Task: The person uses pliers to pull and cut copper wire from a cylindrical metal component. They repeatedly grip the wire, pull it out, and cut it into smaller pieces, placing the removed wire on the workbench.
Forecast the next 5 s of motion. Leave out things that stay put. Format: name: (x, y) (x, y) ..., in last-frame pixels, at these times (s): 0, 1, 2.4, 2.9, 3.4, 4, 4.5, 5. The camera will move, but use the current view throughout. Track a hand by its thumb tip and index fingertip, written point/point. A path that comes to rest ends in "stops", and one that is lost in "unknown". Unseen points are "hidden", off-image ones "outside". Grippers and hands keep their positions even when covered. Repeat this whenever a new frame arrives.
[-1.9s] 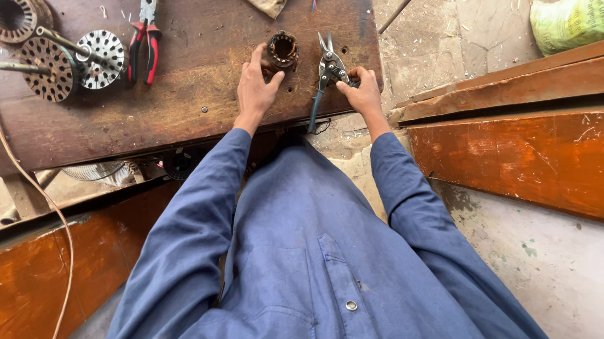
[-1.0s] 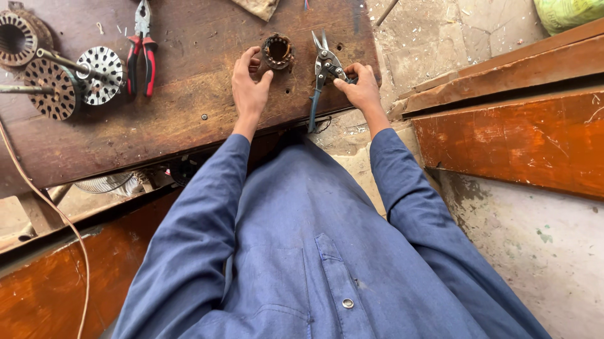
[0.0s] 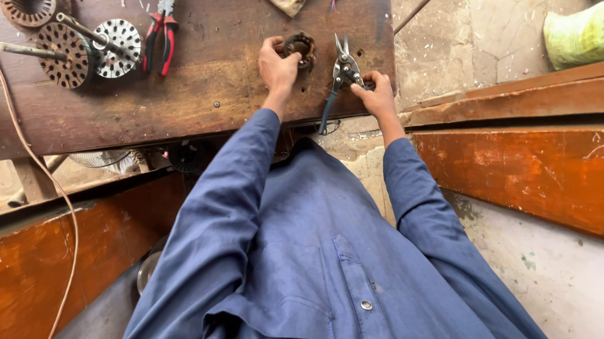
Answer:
left hand: (298, 55)/(280, 39) (289, 64)/(282, 49) (291, 81)/(290, 48) (293, 86)/(297, 49) (295, 87)/(298, 52) (292, 87)/(303, 50) (294, 83)/(309, 48) (293, 82)/(311, 49)

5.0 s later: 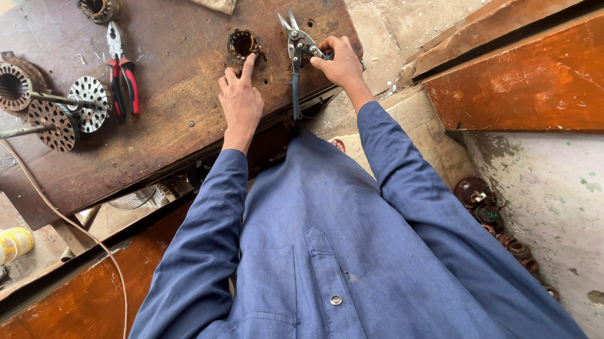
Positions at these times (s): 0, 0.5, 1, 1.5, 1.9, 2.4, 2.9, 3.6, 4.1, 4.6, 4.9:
blue-handled tin snips: (300, 45) (299, 49) (296, 49) (293, 47) (292, 48) (291, 49) (291, 48) (298, 53) (292, 91) (304, 83) (316, 71)
left hand: (250, 91)/(251, 54) (255, 90)/(248, 44) (250, 95)/(261, 55) (246, 89)/(256, 49) (217, 94)/(206, 73) (252, 121)/(219, 100) (248, 121)/(214, 96) (237, 160)/(244, 177) (303, 247)/(301, 245) (281, 220)/(277, 221) (252, 196)/(248, 197)
right hand: (313, 62)/(322, 51) (311, 64)/(320, 52) (309, 63)/(318, 53) (306, 63)/(315, 53) (306, 63)/(315, 51) (304, 62)/(311, 51) (307, 62)/(314, 51) (314, 67)/(322, 56) (318, 60)/(330, 47) (324, 65)/(338, 52) (325, 81)/(335, 67)

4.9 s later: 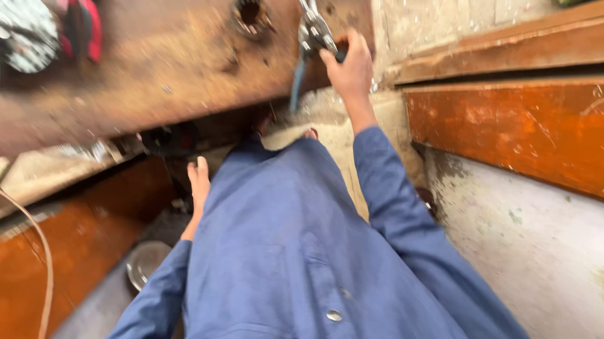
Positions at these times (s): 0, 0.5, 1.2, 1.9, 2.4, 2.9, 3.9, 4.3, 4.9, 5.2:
small motor stator with copper windings: (251, 17) outside outside outside outside outside outside outside outside outside
blue-handled tin snips: (316, 36) (308, 15) (195, 38) (181, 31) (172, 23) (198, 21) (218, 49) (233, 45) (234, 59) (243, 68)
left hand: (200, 156)/(194, 155) outside outside outside outside outside outside outside outside outside
right hand: (324, 52)/(340, 40) (269, 74)/(342, 31) (199, 97)/(202, 63) (176, 81)/(195, 57) (159, 73)/(180, 60) (187, 68)/(211, 51) (208, 97)/(219, 104) (229, 86)/(241, 88) (234, 85)/(244, 90) (238, 90)/(247, 92)

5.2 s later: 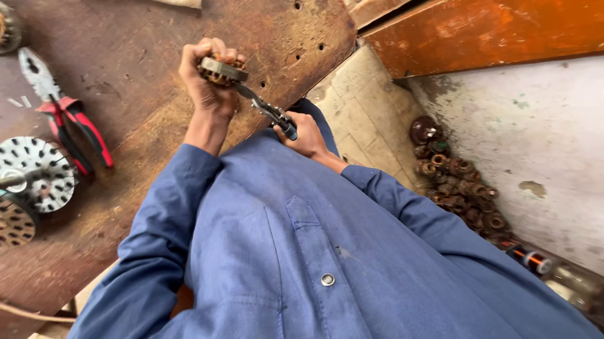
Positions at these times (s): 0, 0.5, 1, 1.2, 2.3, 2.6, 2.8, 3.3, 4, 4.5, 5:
small motor stator with copper windings: (223, 71) (190, 67) (159, 90) (138, 96) (74, 16) outside outside (2, 56) (34, 66) outside outside
blue-handled tin snips: (266, 108) (268, 131) (246, 128) (234, 126) (168, 61) (156, 61) (172, 100) (183, 128) (197, 93) (178, 108) (165, 152)
left hand: (196, 41)/(207, 55) (150, 39)/(172, 53) (107, 55)/(136, 76) (98, 59)/(123, 79) unknown
right hand: (273, 128)/(278, 124) (278, 159)/(278, 136) (261, 167)/(259, 138) (258, 168)/(255, 141) (212, 115)/(219, 148) (211, 130)/(202, 145) (210, 155)/(191, 143) (217, 181)/(209, 170) (226, 110)/(222, 79) (222, 130)/(225, 103) (196, 198)/(181, 121)

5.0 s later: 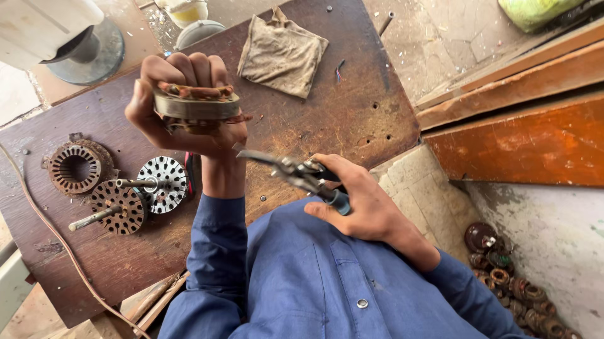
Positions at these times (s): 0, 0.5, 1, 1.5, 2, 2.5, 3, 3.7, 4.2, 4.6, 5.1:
small motor stator with copper windings: (196, 106) (227, 122) (268, 118) (276, 97) (259, 95) (271, 111) (268, 120) (240, 113) (245, 111) stops
blue-handled tin snips: (298, 174) (305, 165) (318, 163) (311, 151) (329, 159) (316, 160) (305, 168) (291, 160) (292, 158) (284, 159) (290, 154)
left hand: (138, 89)/(176, 94) (176, 104)/(203, 113) (237, 93)/(258, 106) (236, 80)/(268, 77) (219, 68)/(246, 89) (248, 85)/(263, 100) (241, 90)/(255, 104) (205, 90)/(225, 106) (216, 93)/(235, 105) (207, 92)/(230, 97) (203, 95)/(213, 84)
right hand: (307, 211)/(314, 158) (304, 199)/(317, 149) (315, 198)/(318, 185) (310, 173)/(330, 180) (330, 197)/(328, 172) (323, 197)/(328, 153) (317, 214)/(303, 184) (295, 207)/(297, 182) (300, 202)/(297, 183) (288, 190)/(298, 183) (290, 186)/(293, 173)

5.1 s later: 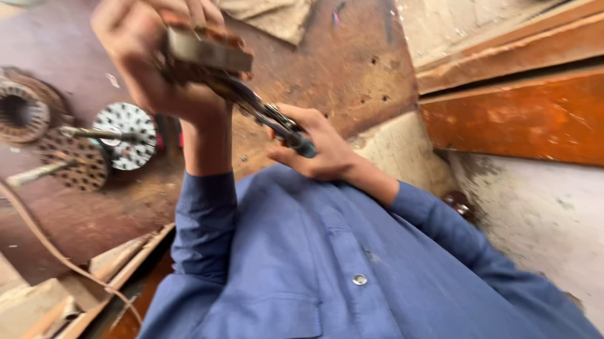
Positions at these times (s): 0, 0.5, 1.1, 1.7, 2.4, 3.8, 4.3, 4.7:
small motor stator with copper windings: (207, 54) (180, 50) (203, 56) (216, 67) (203, 50) (208, 77) (217, 85) (221, 83)
blue-handled tin snips: (267, 115) (264, 119) (268, 124) (277, 129) (272, 117) (280, 131) (284, 134) (278, 136)
left hand: (144, 29)/(160, 14) (104, 14)/(150, 32) (140, 26)/(178, 47) (145, 43)/(185, 56) (123, 27)/(170, 31) (153, 50)/(190, 62) (167, 47)/(206, 64) (167, 57)/(210, 69)
right hand: (268, 153)/(271, 137) (276, 169)/(266, 149) (273, 166)/(276, 149) (274, 169)/(286, 153) (269, 150)/(280, 142) (282, 174)/(299, 155) (290, 176)/(281, 149) (282, 183)/(281, 158)

